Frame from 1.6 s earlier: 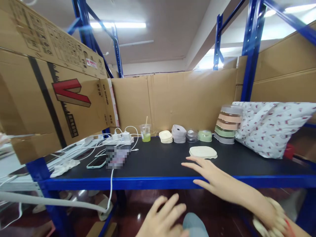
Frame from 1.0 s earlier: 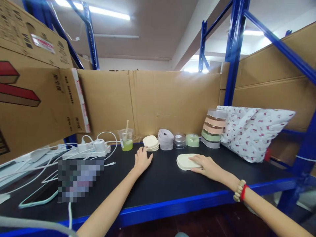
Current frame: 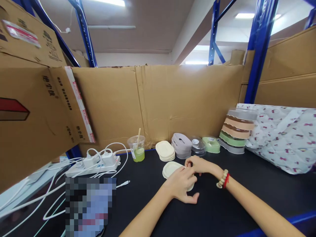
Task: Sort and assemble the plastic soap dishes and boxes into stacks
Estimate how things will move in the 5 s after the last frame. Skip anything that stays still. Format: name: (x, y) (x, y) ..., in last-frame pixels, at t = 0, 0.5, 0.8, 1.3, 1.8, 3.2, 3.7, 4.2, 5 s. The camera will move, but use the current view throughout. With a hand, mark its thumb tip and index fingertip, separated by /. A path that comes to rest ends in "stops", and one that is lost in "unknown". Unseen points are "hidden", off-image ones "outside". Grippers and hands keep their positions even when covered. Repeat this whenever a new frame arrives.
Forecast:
cream oval base plate: (176, 174) (170, 148) (168, 145) (161, 146) stops
left hand: (197, 193)/(192, 182) (189, 168)/(187, 163) (180, 161)/(181, 158) (165, 155)/(171, 151) (193, 169)/(192, 164) unknown
right hand: (189, 173)/(187, 171) (183, 155)/(180, 147) (181, 157)/(178, 148) (182, 158)/(177, 149) (192, 141)/(178, 146) (172, 202)/(164, 197) (172, 204)/(166, 204) (175, 206)/(167, 206) (199, 169)/(188, 175)

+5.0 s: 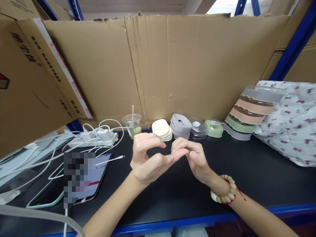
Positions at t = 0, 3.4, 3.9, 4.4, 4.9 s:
gray slotted soap dish body: (262, 95) (184, 141) (184, 145) (183, 147) (175, 149)
clear plastic lid: (265, 90) (179, 134) (180, 138) (180, 129) (231, 107)
left hand: (182, 150)/(166, 160) (163, 137)/(165, 136) unknown

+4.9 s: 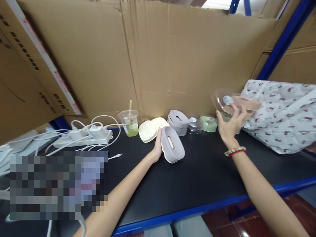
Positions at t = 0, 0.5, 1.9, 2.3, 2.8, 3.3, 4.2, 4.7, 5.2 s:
cream oval base plate: (148, 130) (148, 130) (148, 130) (148, 130) (148, 130) (148, 130) (143, 128) (149, 125) (155, 126)
gray slotted soap dish body: (172, 144) (172, 143) (181, 109) (178, 118) (179, 116) (178, 115) (181, 114) stops
clear plastic lid: (226, 103) (195, 122) hidden (196, 121) stops
cream oval base plate: hidden hidden (159, 134) (162, 133) (160, 132) (164, 133) (160, 126) (169, 121) (162, 122)
left hand: (158, 128)/(168, 129) (158, 128)/(169, 130) (149, 123)/(163, 124) (147, 126)/(158, 124) (145, 127)/(153, 125) (150, 127)/(159, 127) (148, 126)/(149, 127) (146, 137)/(152, 136) (156, 137)/(160, 131)
right hand: (215, 111)/(226, 106) (194, 125)/(196, 119) (177, 113)/(183, 107) (172, 121)/(174, 113) (182, 126)/(182, 119) (178, 124)/(177, 116) (174, 129)/(165, 127) (177, 124)/(173, 116) (167, 132)/(155, 128)

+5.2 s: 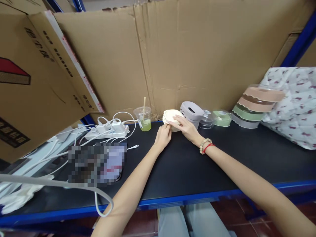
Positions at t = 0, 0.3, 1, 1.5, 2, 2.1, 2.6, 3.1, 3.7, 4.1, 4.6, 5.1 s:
green slotted soap dish body: (222, 119) (222, 119) (222, 116) (229, 113) (174, 122) (172, 123) (175, 126) (178, 127) (169, 122) (189, 100) (194, 106) (253, 146)
clear plastic lid: (222, 115) (222, 115) (222, 111) (230, 109) (175, 115) (174, 116) (223, 104) (210, 114) (214, 115) stops
left hand: (168, 131)/(171, 126) (168, 128)/(163, 120) (176, 131)/(176, 122) (185, 132)/(187, 126) (175, 118)/(175, 117) (172, 119)/(175, 117) (158, 118)/(183, 120) (159, 119)/(185, 124) (160, 117)/(176, 118) (158, 115)/(177, 114) (184, 131)/(182, 128) (175, 121)/(166, 120)
right hand: (178, 125)/(167, 122) (174, 132)/(166, 124) (223, 114)/(224, 109) (225, 113)/(235, 109) (184, 127)/(186, 110) (181, 131)/(180, 113) (216, 108)/(223, 103) (208, 113)/(209, 108) (176, 133)/(170, 123) (190, 116)/(188, 108) (194, 114)/(193, 107) (185, 123)/(183, 117)

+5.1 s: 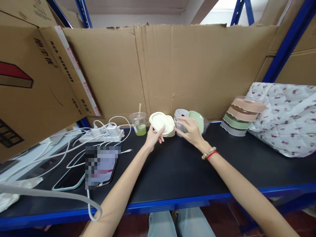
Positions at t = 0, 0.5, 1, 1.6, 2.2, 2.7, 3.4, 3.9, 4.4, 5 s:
green slotted soap dish body: (196, 121) (196, 121) (196, 121) (194, 137) (191, 157) (192, 156) (177, 141) (165, 121) (188, 108) (187, 114)
left hand: (167, 127)/(160, 125) (166, 127)/(158, 122) (163, 132)/(157, 123) (166, 135)/(162, 127) (169, 137)/(163, 125) (162, 132)/(158, 123) (168, 130)/(167, 128) (150, 121)/(156, 122) (151, 127)/(158, 127) (151, 126)/(159, 127)
right hand: (176, 128)/(174, 123) (170, 136)/(167, 128) (172, 133)/(168, 131) unknown

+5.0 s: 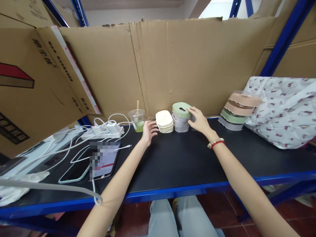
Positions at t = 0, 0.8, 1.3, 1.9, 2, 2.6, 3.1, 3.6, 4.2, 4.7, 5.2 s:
pink slotted soap dish body: (245, 100) (247, 100) (249, 100) (252, 103) (252, 103) (255, 105) (168, 122) (165, 123) (161, 124) (162, 120) (163, 118)
clear plastic lid: (246, 95) (249, 95) (252, 95) (255, 97) (255, 97) (258, 100) (169, 115) (166, 114) (200, 114) (197, 113) (198, 116)
left hand: (149, 122)/(156, 123) (150, 123)/(155, 123) (151, 122)/(156, 123) (151, 121)/(156, 123) (151, 122)/(156, 123) (155, 121)/(157, 122) (175, 130)/(168, 123) (162, 122)/(164, 120) (148, 119)/(162, 119) (164, 122)/(164, 120) (164, 123)/(164, 119)
right hand: (188, 120)/(185, 110) (249, 106)/(244, 107) (263, 107)/(255, 106) (259, 108)/(250, 111) unknown

